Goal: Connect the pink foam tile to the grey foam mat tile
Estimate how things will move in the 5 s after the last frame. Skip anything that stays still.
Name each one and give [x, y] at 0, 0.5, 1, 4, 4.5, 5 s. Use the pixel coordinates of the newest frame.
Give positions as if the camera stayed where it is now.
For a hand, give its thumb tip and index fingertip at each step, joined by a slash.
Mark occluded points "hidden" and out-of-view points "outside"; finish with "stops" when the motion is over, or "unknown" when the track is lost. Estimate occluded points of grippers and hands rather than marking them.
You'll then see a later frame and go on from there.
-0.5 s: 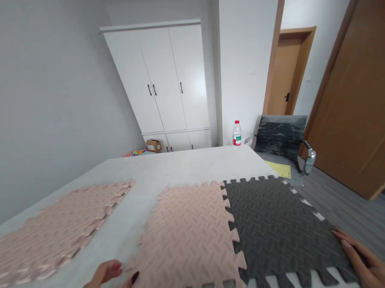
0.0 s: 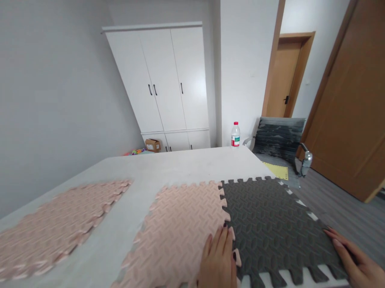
grey foam tile: [269, 222] [265, 208] stops
pink foam tile: [182, 228] [184, 216] stops
pink foam tile: [62, 218] [62, 218] [62, 218] hidden [211, 158] [235, 160]
left hand: [227, 255]/[233, 232] [227, 255]/[234, 233] [235, 253]/[233, 235] unknown
right hand: [336, 248]/[328, 235] [315, 222]/[310, 213] [217, 209]/[215, 196] unknown

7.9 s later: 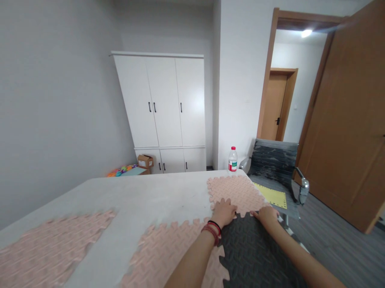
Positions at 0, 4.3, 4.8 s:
pink foam tile: [53, 246] [186, 201] [185, 202]
left hand: [237, 212]/[237, 211] [152, 223]/[150, 225] [154, 225]/[151, 224]

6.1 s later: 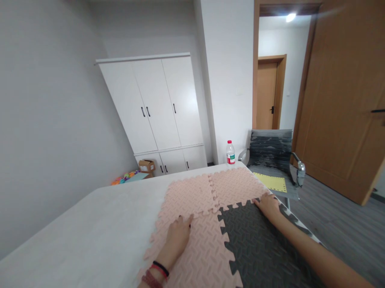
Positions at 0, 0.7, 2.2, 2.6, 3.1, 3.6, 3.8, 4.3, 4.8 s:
pink foam tile: [188, 196] [188, 196] [191, 193] [187, 188] stops
left hand: [185, 226]/[192, 215] [211, 222]/[216, 211] [181, 192]/[177, 186] [208, 176]/[206, 173] [209, 179]/[207, 176] [209, 184]/[210, 178] [209, 187]/[210, 182] [214, 192]/[212, 183] [215, 201]/[210, 183]
right hand: [255, 199]/[268, 194] [254, 199]/[267, 193] [253, 188]/[256, 181] stops

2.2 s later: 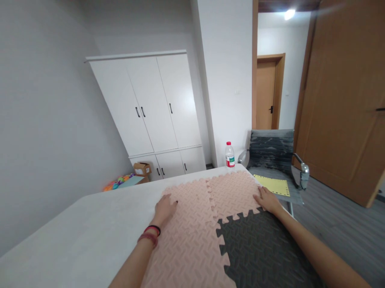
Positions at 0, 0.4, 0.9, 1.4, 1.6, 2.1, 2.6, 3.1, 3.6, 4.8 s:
left hand: [175, 202]/[171, 194] [205, 182]/[204, 178] [207, 185]/[205, 181] [207, 191]/[208, 185] [207, 195]/[208, 190] [213, 202]/[210, 190] [213, 213]/[208, 190] [214, 213]/[208, 191] [217, 212]/[211, 190] [207, 184]/[205, 182]

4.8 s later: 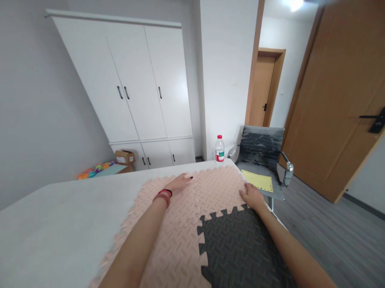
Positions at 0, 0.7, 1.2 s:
left hand: [192, 180]/[190, 177] [156, 231]/[153, 215] [121, 251]/[124, 249]

